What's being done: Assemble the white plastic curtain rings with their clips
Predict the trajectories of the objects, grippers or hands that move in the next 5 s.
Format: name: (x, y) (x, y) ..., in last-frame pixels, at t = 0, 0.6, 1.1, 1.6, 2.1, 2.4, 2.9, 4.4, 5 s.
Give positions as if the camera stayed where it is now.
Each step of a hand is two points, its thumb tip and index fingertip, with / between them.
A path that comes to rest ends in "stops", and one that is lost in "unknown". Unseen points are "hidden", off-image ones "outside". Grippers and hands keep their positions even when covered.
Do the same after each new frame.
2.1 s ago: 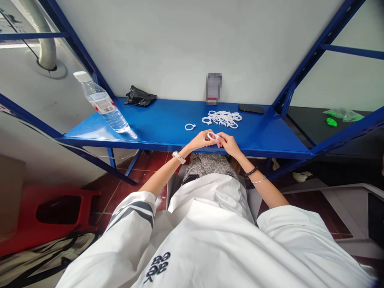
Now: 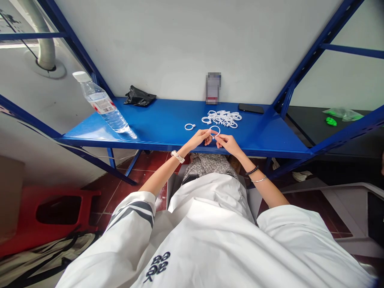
left hand: (214, 129)/(218, 136) (215, 131)/(219, 136) (216, 138)/(220, 132) (217, 136)/(220, 133) (216, 136)/(220, 131) (216, 137)/(220, 131) (216, 140)/(220, 132) (214, 128)/(213, 137) (214, 128)/(214, 134)

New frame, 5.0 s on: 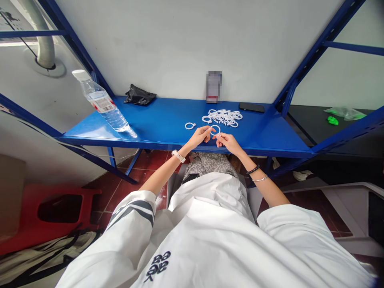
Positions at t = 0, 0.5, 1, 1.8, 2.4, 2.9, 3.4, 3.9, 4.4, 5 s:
left hand: (214, 127)/(215, 133) (215, 127)/(211, 137) (217, 132)/(216, 132) (216, 136)/(218, 128) (217, 136)/(218, 126) stops
right hand: (216, 135)/(213, 140) (217, 134)/(213, 140) (218, 134)/(215, 142) (217, 135)/(214, 137) (217, 134)/(214, 135) (218, 134)/(215, 136) (218, 134)/(215, 138) (218, 134)/(216, 140) (217, 134)/(216, 140) (218, 133)/(215, 132)

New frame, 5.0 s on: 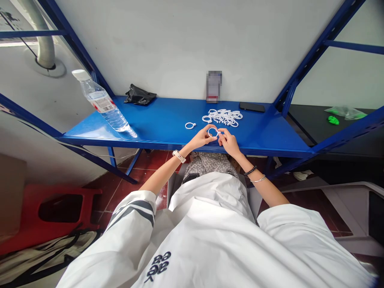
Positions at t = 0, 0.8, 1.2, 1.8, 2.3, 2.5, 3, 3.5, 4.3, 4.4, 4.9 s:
white plastic curtain ring: (212, 133) (212, 136) (212, 137) (212, 134) (208, 129) (189, 118) (176, 126) stops
white plastic curtain ring: (190, 126) (190, 126) (190, 126) (190, 126) (190, 126) (190, 126) (190, 126) (190, 126) (213, 135) stops
left hand: (219, 137)/(217, 131) (222, 142)/(214, 134) (222, 143)/(212, 135) (221, 139)/(215, 133) (215, 132)/(212, 127) (196, 120)/(191, 117) (184, 127)/(181, 119) (192, 126)/(191, 128) (219, 138)/(215, 134) (219, 136)/(214, 132) (218, 138)/(216, 130)

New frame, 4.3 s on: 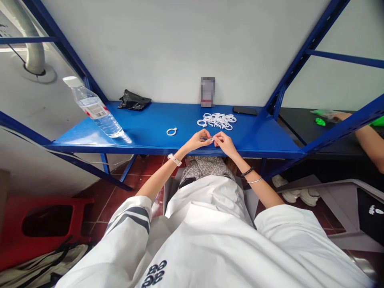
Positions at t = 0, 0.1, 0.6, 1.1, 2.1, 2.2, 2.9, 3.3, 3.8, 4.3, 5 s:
white plastic curtain ring: (172, 132) (172, 132) (172, 132) (172, 132) (172, 132) (172, 132) (172, 132) (172, 132) (175, 130) (178, 127) (177, 127)
white plastic curtain ring: (208, 139) (208, 138) (208, 137) (206, 140) (207, 137) (208, 136) (202, 135) (161, 125) (173, 128) (175, 123) (174, 124)
white plastic curtain ring: (202, 122) (202, 122) (202, 122) (202, 122) (202, 122) (202, 122) (202, 122) (202, 122) (202, 122) (202, 122) (200, 130)
left hand: (214, 141)/(209, 138) (213, 139)/(209, 135) (213, 141)/(211, 133) (210, 138)/(210, 136) (210, 133)/(209, 139) (210, 133)/(208, 138) (210, 140)/(205, 136) (168, 125)/(158, 124) (182, 132)/(172, 127) (183, 126)/(178, 117) (199, 134)/(203, 132)
right hand: (212, 137)/(214, 140) (212, 137)/(214, 140) (213, 136)/(214, 138) (212, 137)/(212, 139) (211, 140)/(211, 143) (211, 139)/(211, 143) (210, 140)/(208, 142) (225, 131)/(222, 129) (229, 134)/(228, 126) (230, 133)/(227, 129) (230, 134)/(227, 130)

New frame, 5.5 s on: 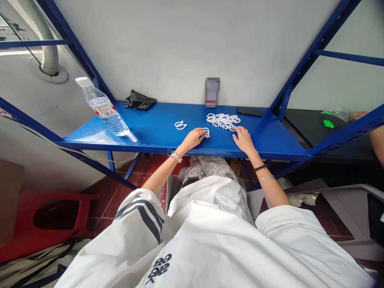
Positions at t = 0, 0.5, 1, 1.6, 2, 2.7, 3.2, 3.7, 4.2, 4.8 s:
white plastic curtain ring: (205, 131) (205, 131) (204, 133) (209, 137) stops
left hand: (205, 135)/(207, 137) (204, 133)/(205, 134) (207, 136)/(206, 138) (210, 140)/(211, 134) (211, 141)/(210, 139) (212, 142)/(208, 140) stops
right hand: (234, 134)/(231, 129) (210, 147)/(206, 137) (219, 137)/(217, 132) (215, 142)/(213, 136) (216, 141)/(214, 138) (216, 140)/(217, 142) (215, 141)/(216, 142) (216, 140)/(215, 141) stops

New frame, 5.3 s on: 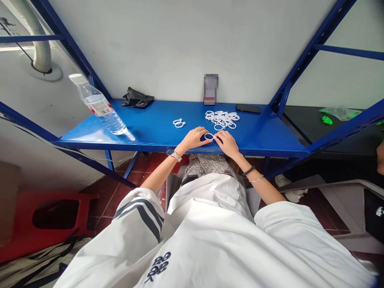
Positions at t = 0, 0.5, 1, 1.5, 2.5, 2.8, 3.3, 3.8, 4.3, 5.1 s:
left hand: (212, 140)/(209, 134) (213, 141)/(207, 139) (215, 132)/(212, 143) (214, 131)/(208, 143) (217, 140)/(214, 141) (216, 140)/(214, 140) (215, 142)/(213, 139) (214, 143)/(213, 141) (216, 141)/(210, 144) (217, 139)/(209, 145)
right hand: (214, 137)/(212, 138) (213, 138)/(212, 140) (215, 137)/(215, 143) (213, 140)/(211, 141) (214, 138)/(215, 144) (214, 138)/(214, 143) (213, 138)/(213, 143) (212, 141)/(214, 144) (212, 140)/(214, 147) (213, 140)/(216, 147)

